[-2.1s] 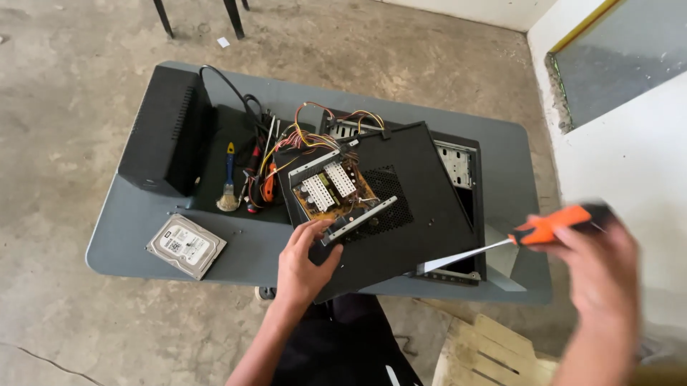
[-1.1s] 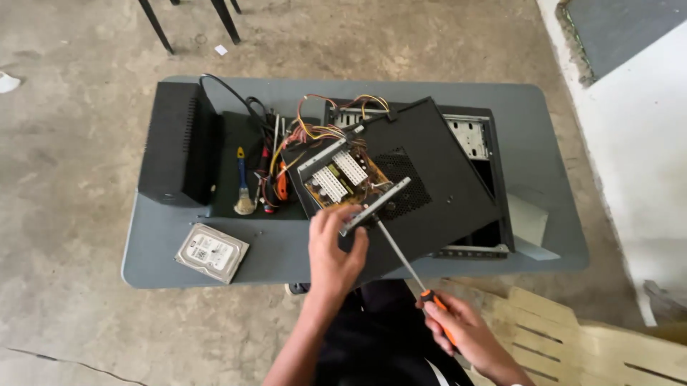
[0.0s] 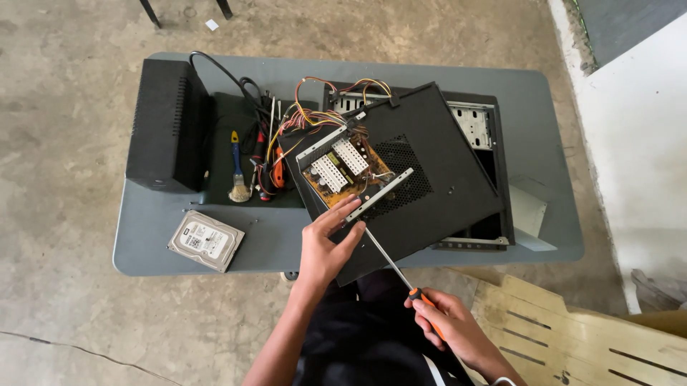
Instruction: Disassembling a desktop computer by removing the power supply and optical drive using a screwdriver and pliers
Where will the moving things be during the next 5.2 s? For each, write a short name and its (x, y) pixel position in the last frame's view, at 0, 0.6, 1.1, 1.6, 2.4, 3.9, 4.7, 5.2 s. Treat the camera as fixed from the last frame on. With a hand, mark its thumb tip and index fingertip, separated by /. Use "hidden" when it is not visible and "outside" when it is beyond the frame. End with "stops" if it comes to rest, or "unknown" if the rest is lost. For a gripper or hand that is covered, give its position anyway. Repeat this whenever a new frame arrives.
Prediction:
left hand: (363, 224)/(360, 201) (364, 223)/(361, 202) (367, 223)/(361, 201) (367, 223)/(361, 201) (367, 223)/(361, 202) (442, 345)/(453, 359) unknown
right hand: (415, 301)/(406, 311) (413, 303)/(405, 314) (415, 301)/(406, 312) (416, 301)/(407, 314) (420, 300)/(410, 318) (435, 298)/(424, 314) (424, 299)/(414, 313) (418, 294)/(403, 312)

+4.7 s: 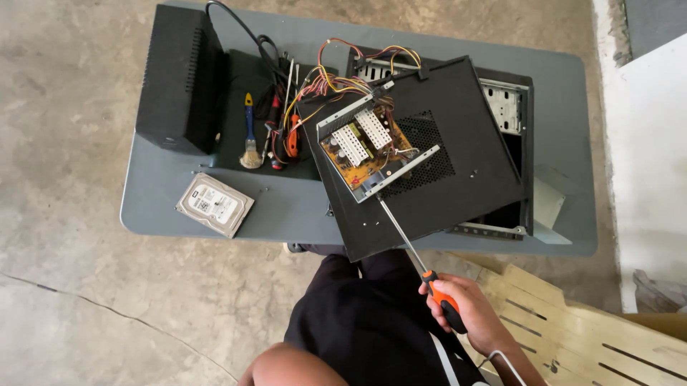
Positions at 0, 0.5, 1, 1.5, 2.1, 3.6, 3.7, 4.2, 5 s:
orange and black screwdriver: (423, 268) (413, 264) (412, 262) (411, 262) (416, 260) (417, 255) (421, 259) (431, 245) (429, 237)
right hand: (435, 282)/(422, 295) (429, 276)/(412, 293) (428, 273)/(411, 290) (427, 274)/(415, 288) (430, 274)/(411, 291) (422, 277)/(425, 267) (426, 282)/(428, 271) (439, 264)/(433, 256) (435, 252)/(426, 251)

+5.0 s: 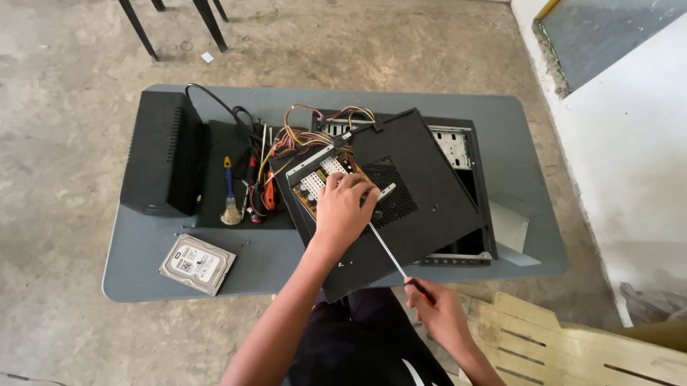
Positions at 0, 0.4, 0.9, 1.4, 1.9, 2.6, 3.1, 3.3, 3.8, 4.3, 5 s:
right hand: (409, 286)/(403, 285) (410, 286)/(403, 283) (422, 278)/(409, 296) (420, 277)/(408, 292) (419, 279)/(407, 297) (417, 276)/(410, 291) (414, 280)/(412, 293) (410, 282)/(408, 291) (419, 278)/(406, 292) stops

